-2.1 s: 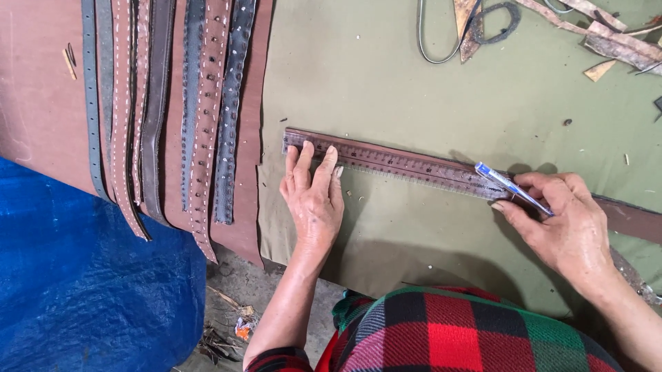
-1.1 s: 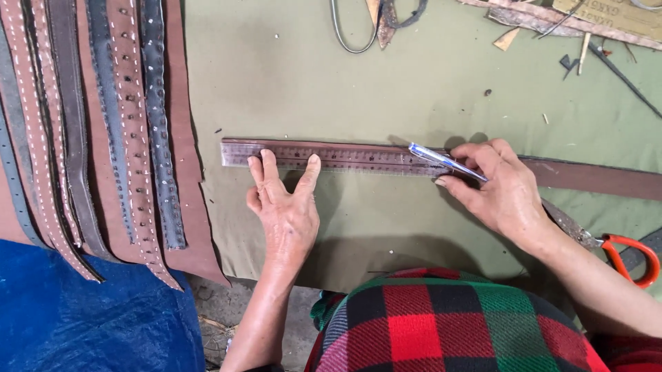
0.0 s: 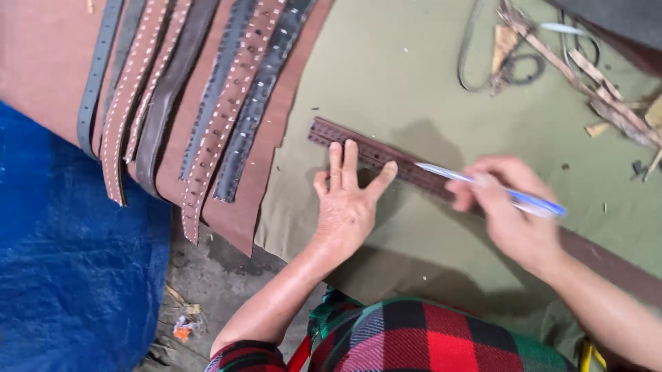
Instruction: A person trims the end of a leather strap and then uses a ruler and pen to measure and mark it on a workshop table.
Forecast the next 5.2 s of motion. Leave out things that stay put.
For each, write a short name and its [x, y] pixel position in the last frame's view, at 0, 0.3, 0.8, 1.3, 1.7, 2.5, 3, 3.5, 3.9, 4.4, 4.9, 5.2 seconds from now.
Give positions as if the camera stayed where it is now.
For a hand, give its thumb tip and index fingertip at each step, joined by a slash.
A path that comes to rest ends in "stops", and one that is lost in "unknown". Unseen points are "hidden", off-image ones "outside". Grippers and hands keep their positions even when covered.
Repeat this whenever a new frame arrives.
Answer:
clear plastic ruler: [405, 172] [383, 165] [372, 163] [371, 164] [370, 164] [385, 165] [394, 171] [400, 171] [400, 172] [403, 173] [401, 173] [407, 172]
blue and white pen: [490, 189] [385, 139] [359, 127] [352, 125] [357, 130] [397, 147] [430, 163] [467, 180] [508, 199] [540, 214] [581, 224] [546, 235]
left hand: [350, 191]/[392, 166] [367, 195]/[390, 172] [370, 198]/[388, 176] [370, 199]/[386, 177] [368, 197]/[384, 176] [368, 196]/[387, 173] [367, 195]/[385, 173] [365, 192]/[384, 171] [364, 193]/[383, 170] [357, 188]/[383, 167] [355, 189]/[382, 167] [381, 184]/[383, 150]
right hand: [478, 174]/[470, 175] [372, 129]/[370, 129] [345, 121]/[344, 122] [336, 121]/[337, 120] [342, 127]/[342, 126] [379, 141]/[379, 141] [414, 158]/[415, 157] [451, 174]/[450, 171] [494, 196]/[492, 187] [520, 208]/[519, 210] [552, 210]/[550, 218] [531, 237]/[538, 213]

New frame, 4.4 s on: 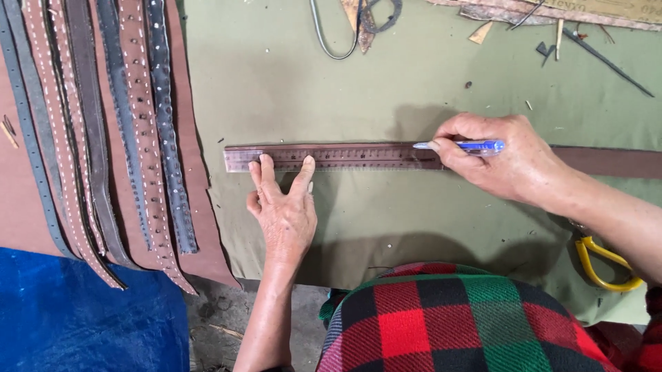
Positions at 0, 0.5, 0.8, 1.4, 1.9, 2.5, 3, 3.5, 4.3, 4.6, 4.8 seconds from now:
clear plastic ruler: [334, 158] [333, 159] [334, 156] [338, 160] [339, 165] [430, 188] [509, 169] [521, 173] [527, 167] [529, 164] [528, 161]
blue and white pen: [458, 146] [495, 140] [481, 161] [442, 172] [435, 165] [558, 201] [649, 191] [644, 191] [651, 189] [656, 188] [658, 185]
left hand: [301, 190]/[310, 162] [299, 191]/[309, 163] [316, 178]/[299, 148] [315, 177]/[308, 154] [313, 185]/[307, 156] [416, 208]/[403, 181] [399, 165]/[385, 148] [405, 176]/[397, 162] [405, 168]/[404, 157] stops
right hand: [436, 148]/[439, 149] [462, 139]/[466, 146] [469, 168]/[465, 142] [440, 180]/[438, 147] [436, 180]/[431, 148] [544, 217]/[544, 173] [615, 198]/[623, 165] [619, 193]/[620, 164] [630, 183]/[629, 156] [632, 186]/[645, 153] [635, 187]/[650, 150]

